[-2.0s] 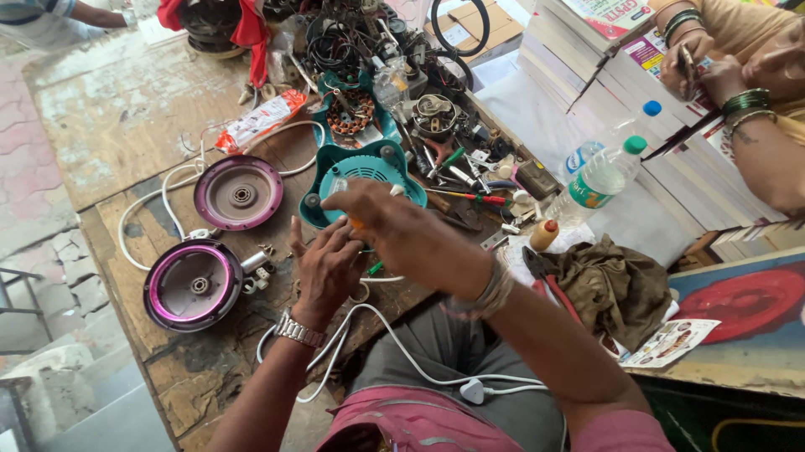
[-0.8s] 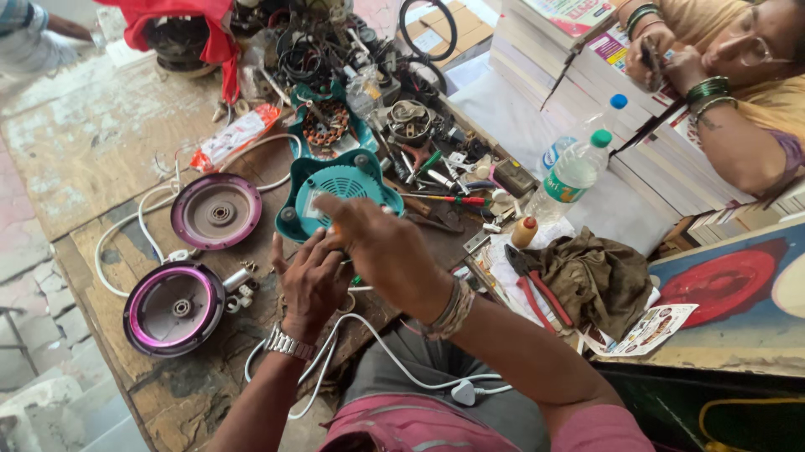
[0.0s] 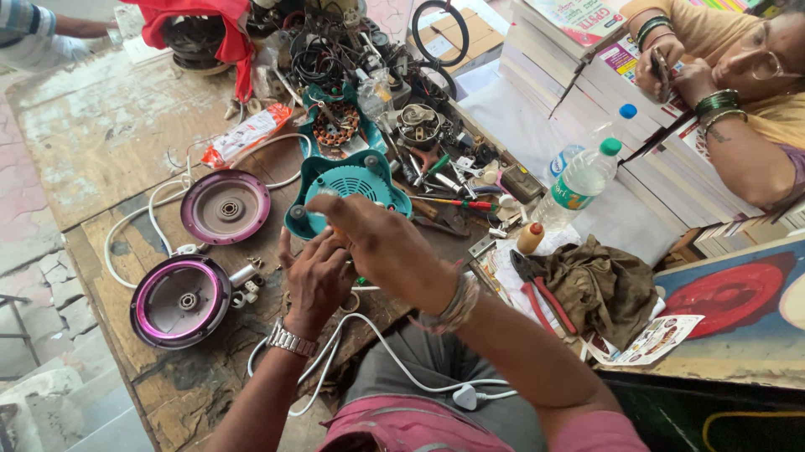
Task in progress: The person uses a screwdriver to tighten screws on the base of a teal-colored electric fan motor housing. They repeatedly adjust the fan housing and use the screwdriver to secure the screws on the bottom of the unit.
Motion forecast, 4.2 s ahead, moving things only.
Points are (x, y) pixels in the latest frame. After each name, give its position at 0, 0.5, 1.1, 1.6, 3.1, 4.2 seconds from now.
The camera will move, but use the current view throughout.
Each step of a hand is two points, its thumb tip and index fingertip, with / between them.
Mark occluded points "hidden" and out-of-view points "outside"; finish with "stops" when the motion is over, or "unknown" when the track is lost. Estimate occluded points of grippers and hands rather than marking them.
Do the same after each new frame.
orange-handled screwdriver: (338, 234) (338, 228) (490, 227) (427, 247) stops
white power cord with plug: (375, 330) (375, 330) (375, 330) (375, 330) (369, 327) (346, 354)
right hand: (341, 233)/(310, 203) (350, 231)/(322, 200) (488, 225)/(513, 200) (437, 255)/(435, 245) (407, 280)/(408, 275) (369, 374)/(348, 361)

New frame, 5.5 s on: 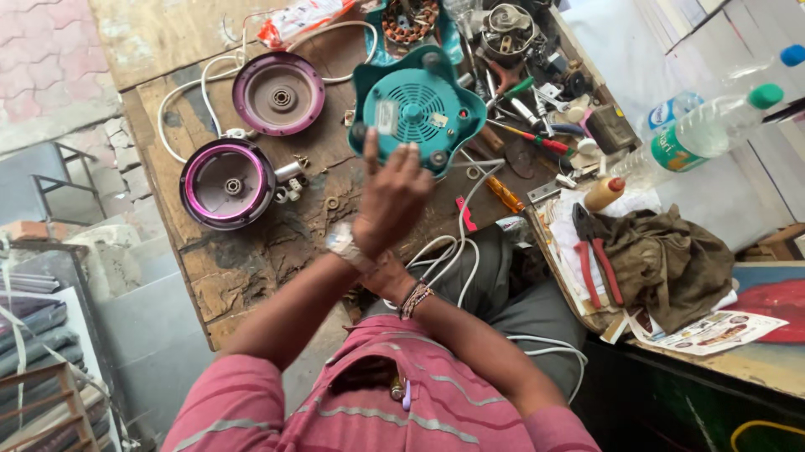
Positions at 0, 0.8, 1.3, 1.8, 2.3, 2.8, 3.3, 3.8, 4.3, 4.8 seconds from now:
teal motor housing: (414, 112) (407, 134) (421, 112) (420, 117) (418, 132) (418, 130) (418, 126) (406, 116) (409, 120) (419, 128)
left hand: (423, 175)/(420, 176) (386, 208)/(380, 165) (437, 176)/(412, 163) (451, 188)/(430, 132) (439, 199)/(435, 157) (433, 190)/(434, 153) (432, 188)/(434, 151) (415, 187)/(407, 145) (370, 165)/(374, 156) (376, 184)/(368, 156)
right hand: (336, 260)/(327, 243) (401, 243)/(394, 238) (434, 216)/(435, 207) (486, 192)/(494, 184) (456, 180)/(461, 160) (452, 177)/(454, 165) (453, 174)/(455, 160) (464, 145)/(472, 138) (458, 131)/(463, 127) (393, 173)/(387, 167)

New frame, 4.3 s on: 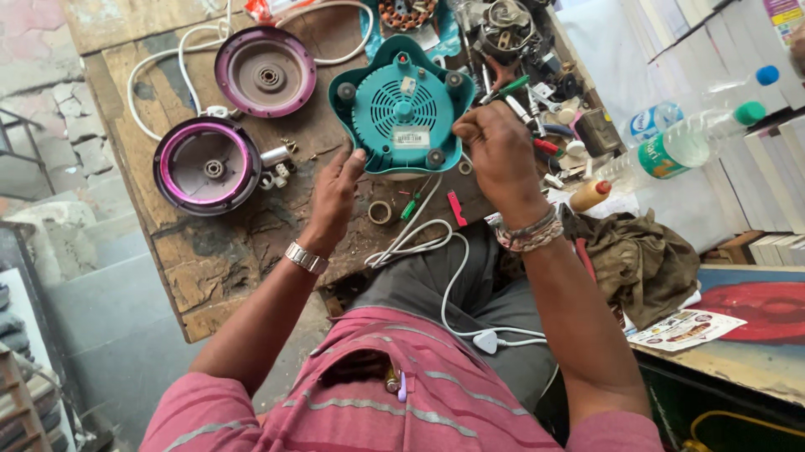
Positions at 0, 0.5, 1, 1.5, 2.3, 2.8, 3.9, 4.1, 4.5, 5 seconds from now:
teal motor housing: (402, 109) (413, 118) (415, 120) (416, 123) (410, 106) stops
orange-handled screwdriver: (486, 181) (486, 181) (486, 181) (486, 181) (483, 178) (549, 147) outside outside outside outside
left hand: (361, 153)/(364, 144) (366, 173)/(357, 143) (369, 178)/(360, 150) (370, 183)/(357, 152) (363, 144)/(367, 133) (393, 111)/(370, 64) (438, 112)/(448, 50) (437, 114)/(445, 53) (436, 112)/(436, 65) (436, 111)/(437, 66)
right hand: (455, 125)/(460, 121) (385, 163)/(379, 156) (370, 176)/(375, 165) (372, 174)/(376, 156) (487, 191)/(494, 167) (555, 148)/(572, 125) outside outside outside outside

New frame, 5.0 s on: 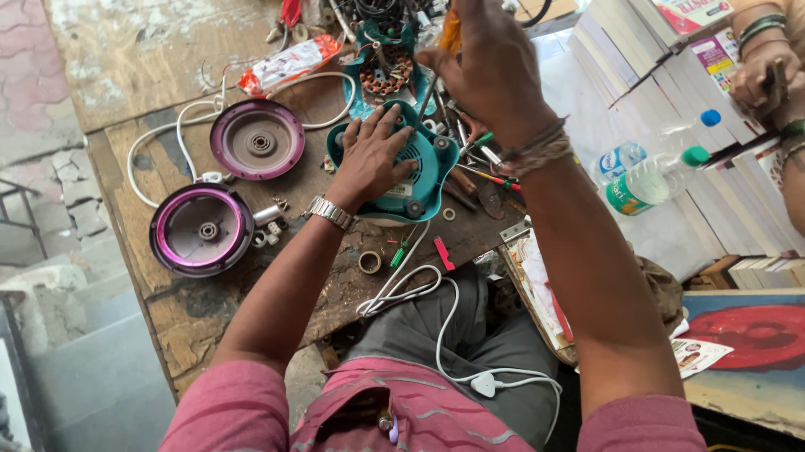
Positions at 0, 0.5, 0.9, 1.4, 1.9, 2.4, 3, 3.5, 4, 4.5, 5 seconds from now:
right hand: (423, 53)/outside (415, 43)/outside (402, 47)/outside (421, 41)/outside (415, 47)/outside (428, 45)/outside (429, 46)/outside (424, 54)/outside (416, 45)/outside (419, 51)/outside (421, 45)/outside

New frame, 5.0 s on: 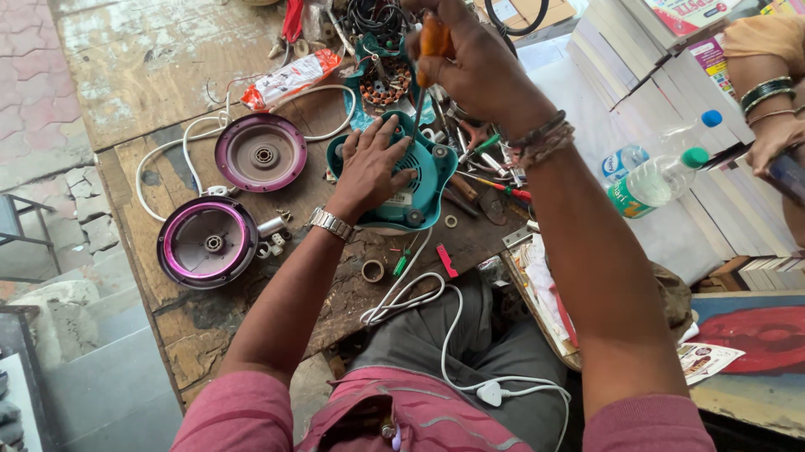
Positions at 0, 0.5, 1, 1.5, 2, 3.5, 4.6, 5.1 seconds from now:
orange-handled screwdriver: (428, 63) (429, 61) (425, 61) (427, 64) (456, 62) (461, 181) (444, 172) (439, 172)
right hand: (418, 57)/outside (418, 60)/outside (407, 65)/outside (417, 64)/(405, 11) (431, 66)/(446, 6) (457, 185)/(464, 129) (425, 185)/(429, 130) (422, 193)/(420, 137)

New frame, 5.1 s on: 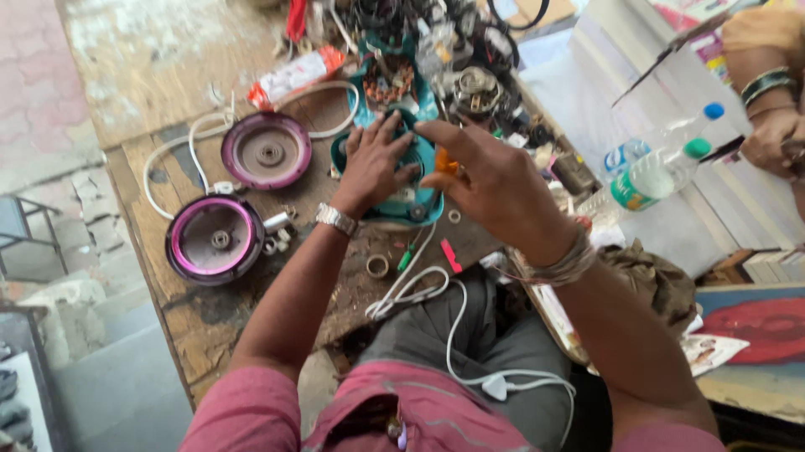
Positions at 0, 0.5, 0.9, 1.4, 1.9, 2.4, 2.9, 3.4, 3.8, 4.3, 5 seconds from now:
orange-handled screwdriver: (443, 167) (457, 154) (459, 145) (449, 159) (448, 160) (457, 158) (453, 156) (461, 155) (464, 153) (452, 161) (455, 157)
left hand: (419, 170)/(414, 131) (420, 167)/(414, 129) (419, 169)/(414, 131) (417, 172)/(412, 133) (418, 173)/(413, 134) (419, 170)/(414, 132) (420, 170)/(413, 130) (420, 169)/(415, 129) (420, 168)/(408, 119) (422, 164)/(404, 112) (423, 164)/(405, 111)
right hand: (426, 188)/(424, 132) (439, 164)/(441, 113) (439, 163)/(436, 107) (430, 174)/(439, 117) (425, 183)/(422, 131) (437, 173)/(436, 122) (436, 177)/(436, 123) (440, 171)/(445, 117) (446, 173)/(447, 119) (443, 173)/(438, 124) (440, 174)/(437, 125)

